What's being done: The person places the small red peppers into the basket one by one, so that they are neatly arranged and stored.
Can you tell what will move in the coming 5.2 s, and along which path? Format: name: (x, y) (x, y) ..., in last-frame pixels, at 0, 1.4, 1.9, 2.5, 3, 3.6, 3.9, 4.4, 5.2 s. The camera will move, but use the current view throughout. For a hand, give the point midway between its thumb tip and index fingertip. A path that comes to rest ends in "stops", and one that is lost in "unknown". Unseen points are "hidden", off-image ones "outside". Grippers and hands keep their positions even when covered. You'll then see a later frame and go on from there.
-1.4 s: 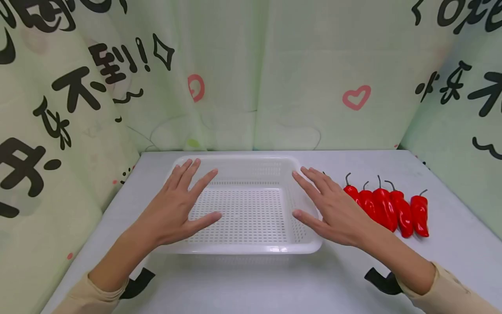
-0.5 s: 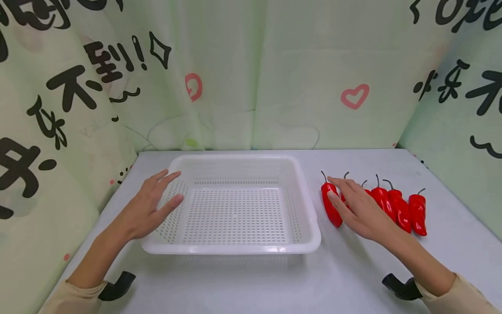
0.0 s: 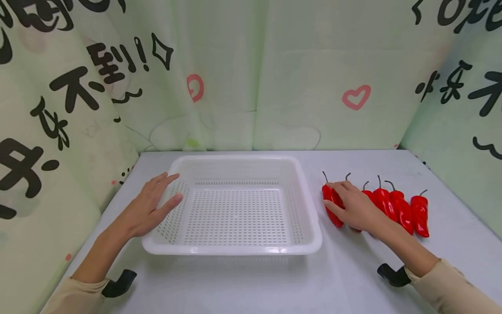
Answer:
small red pepper: (333, 206) (330, 205) (330, 202) (329, 193) (320, 181) (301, 171) (294, 168) (279, 163) (255, 162)
right hand: (331, 196) (326, 201) (328, 199) (328, 189) (320, 178) (303, 168) (295, 165) (281, 160) (256, 159)

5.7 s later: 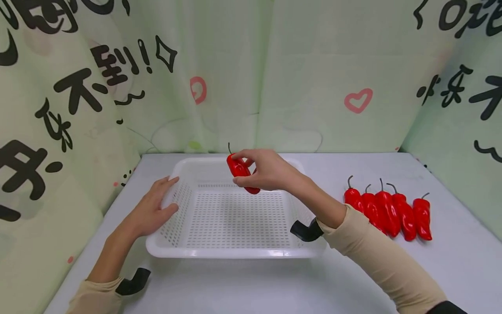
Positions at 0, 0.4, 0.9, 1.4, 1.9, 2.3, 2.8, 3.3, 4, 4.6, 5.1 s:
small red pepper: (242, 174) (232, 180) (222, 190) (215, 197) (209, 200) (207, 206) (204, 209) (196, 221) stops
right hand: (242, 171) (231, 178) (220, 188) (213, 198) (208, 200) (207, 206) (202, 208) (199, 211) (209, 189) (226, 180) (245, 174)

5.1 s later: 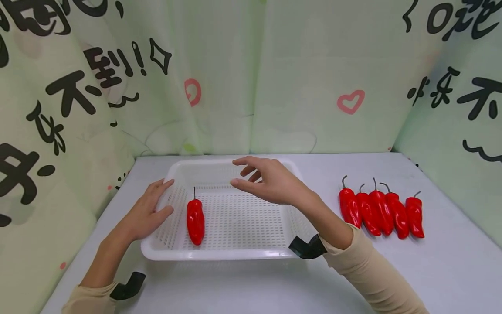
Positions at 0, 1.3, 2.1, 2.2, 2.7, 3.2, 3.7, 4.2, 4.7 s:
right hand: (241, 176) (289, 169) (304, 172) (306, 173) (314, 179) (320, 183) (326, 184) (332, 188) (340, 195)

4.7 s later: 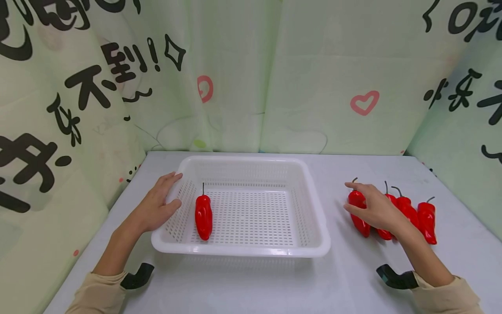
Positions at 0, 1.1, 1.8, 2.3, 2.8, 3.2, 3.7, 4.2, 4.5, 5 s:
small red pepper: (358, 213) (353, 215) (352, 215) (352, 211) (350, 202) (347, 196) (342, 190) (336, 182) (331, 177) (321, 169)
right hand: (350, 197) (354, 206) (351, 207) (352, 202) (351, 194) (349, 187) (344, 181) (339, 173) (335, 167) (324, 159)

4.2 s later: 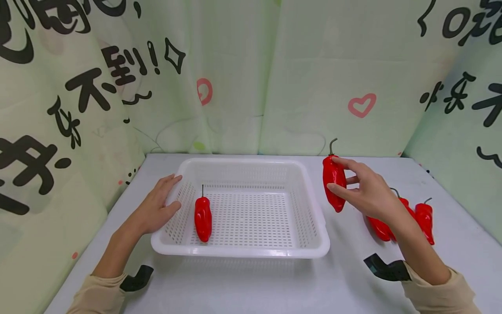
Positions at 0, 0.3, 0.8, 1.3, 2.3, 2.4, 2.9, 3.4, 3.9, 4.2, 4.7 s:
small red pepper: (334, 183) (329, 178) (319, 170) (303, 164) (268, 164) (264, 166) (248, 171) (238, 177) (230, 186) (228, 194) (225, 207)
right hand: (337, 175) (333, 169) (323, 160) (306, 155) (271, 156) (267, 157) (250, 163) (239, 169) (231, 179) (228, 188) (226, 201)

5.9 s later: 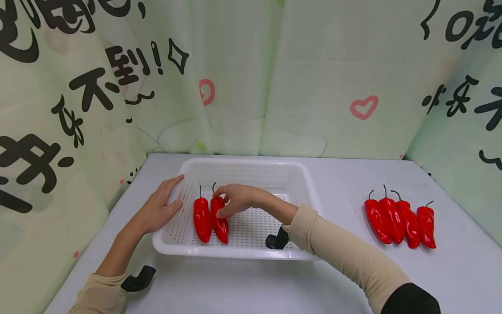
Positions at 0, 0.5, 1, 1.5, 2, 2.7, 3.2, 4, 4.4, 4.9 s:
right hand: (224, 207) (225, 210) (225, 187) (243, 173) (280, 178) (317, 183) (331, 187) (349, 192) (362, 195) (372, 203)

